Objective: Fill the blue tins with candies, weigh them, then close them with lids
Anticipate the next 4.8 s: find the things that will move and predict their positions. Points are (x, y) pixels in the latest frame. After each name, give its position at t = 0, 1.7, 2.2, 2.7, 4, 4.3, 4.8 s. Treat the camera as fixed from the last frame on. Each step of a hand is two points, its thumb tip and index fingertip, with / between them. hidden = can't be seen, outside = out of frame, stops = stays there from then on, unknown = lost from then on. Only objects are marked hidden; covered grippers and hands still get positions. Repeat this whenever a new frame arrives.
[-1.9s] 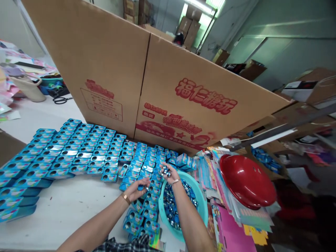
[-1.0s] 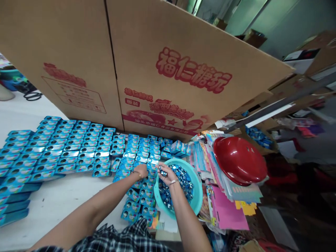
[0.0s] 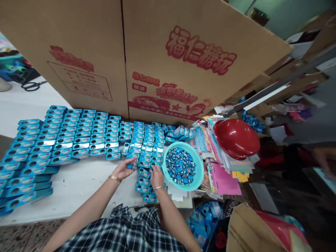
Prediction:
handful of blue and silver round pieces: (130, 166) hidden hidden (136, 178) hidden hidden (143, 185)
left hand: (135, 159)/(137, 158) (147, 167)/(146, 164) (133, 171)/(135, 170) (138, 175)/(141, 175) (140, 182)/(138, 180) (153, 175)/(153, 177) (149, 180)/(150, 179)
right hand: (152, 170)/(151, 166) (154, 166)/(157, 167) (159, 171)/(157, 174) (154, 176)/(154, 177) (159, 184)/(160, 183) (151, 180)/(151, 176) (161, 178)/(158, 180)

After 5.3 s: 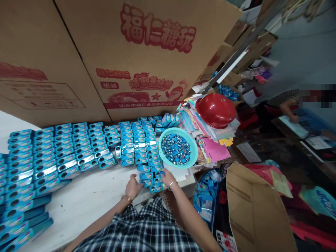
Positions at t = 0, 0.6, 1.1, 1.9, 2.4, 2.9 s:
handful of blue and silver round pieces: hidden hidden hidden hidden (155, 184) (159, 173)
left hand: (142, 183)/(136, 176) (142, 183)/(137, 178) (158, 172)/(155, 170) (160, 170)/(157, 169) (152, 178)/(156, 186) (138, 171)/(141, 168)
right hand: (161, 175)/(159, 172) (159, 175)/(158, 173) (162, 177)/(163, 177) (159, 179)/(161, 178) (151, 183)/(151, 180) (158, 164)/(157, 167)

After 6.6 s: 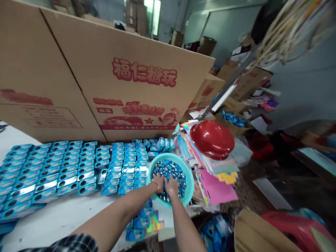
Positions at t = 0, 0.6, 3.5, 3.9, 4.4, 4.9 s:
handful of blue and silver round pieces: hidden (177, 181) (101, 168) (101, 165) (114, 162) (103, 157)
handful of blue and silver round pieces: hidden hidden (61, 197) (73, 182) (75, 174) (78, 167)
left hand: (169, 183)/(167, 177) (167, 168)/(167, 168) (66, 182)/(72, 187) (77, 173)/(82, 173) (101, 156)/(100, 156) (99, 159)/(98, 159)
right hand: (167, 177)/(170, 175) (179, 173)/(177, 173) (99, 168)/(102, 167) (97, 164)/(101, 166) (109, 156)/(111, 161) (99, 156)/(103, 156)

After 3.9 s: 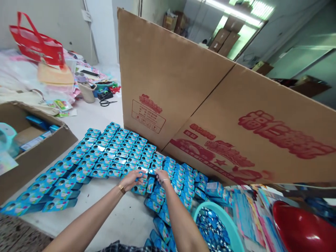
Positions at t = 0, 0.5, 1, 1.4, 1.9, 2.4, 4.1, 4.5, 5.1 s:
handful of blue and silver round pieces: (156, 173) (167, 177) (156, 162) (158, 163) (172, 180) (166, 184) (149, 192) hidden hidden
handful of blue and silver round pieces: (139, 178) (140, 170) (142, 163) (143, 159) hidden hidden hidden hidden hidden
left hand: (145, 173)/(145, 174) (158, 163)/(156, 161) (156, 165)/(154, 163) (150, 155)/(149, 158) (158, 153)/(156, 151) (160, 151)/(158, 149) (141, 168)/(138, 165) (115, 186)/(113, 185) (124, 192)/(126, 194)
right hand: (154, 169)/(156, 174) (165, 168)/(165, 174) (154, 160)/(156, 161) (159, 157)/(158, 160) (170, 174)/(170, 171) (165, 176)/(164, 173) (149, 184)/(148, 189) (137, 182)/(140, 179) (136, 175)/(139, 180)

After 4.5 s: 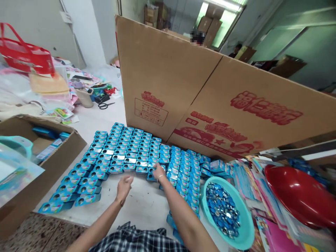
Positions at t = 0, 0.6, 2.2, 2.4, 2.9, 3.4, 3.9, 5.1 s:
handful of blue and silver round pieces: hidden hidden hidden (238, 211) (249, 213) (240, 213) (160, 181) hidden
handful of blue and silver round pieces: hidden hidden hidden hidden hidden (206, 192) (122, 188) hidden
left hand: (134, 175)/(131, 176) (143, 179)/(144, 182) (193, 190)/(187, 192) (225, 214)/(222, 202) (227, 199)/(223, 200) (211, 183)/(213, 186) (129, 174)/(131, 178) unknown

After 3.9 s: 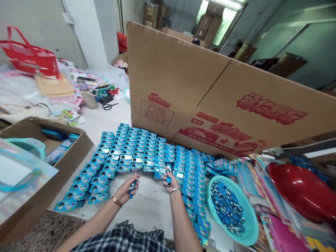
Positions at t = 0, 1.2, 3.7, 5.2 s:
right hand: (165, 169)/(164, 170) (153, 162)/(157, 164) (157, 151)/(161, 151) (157, 147)/(159, 148)

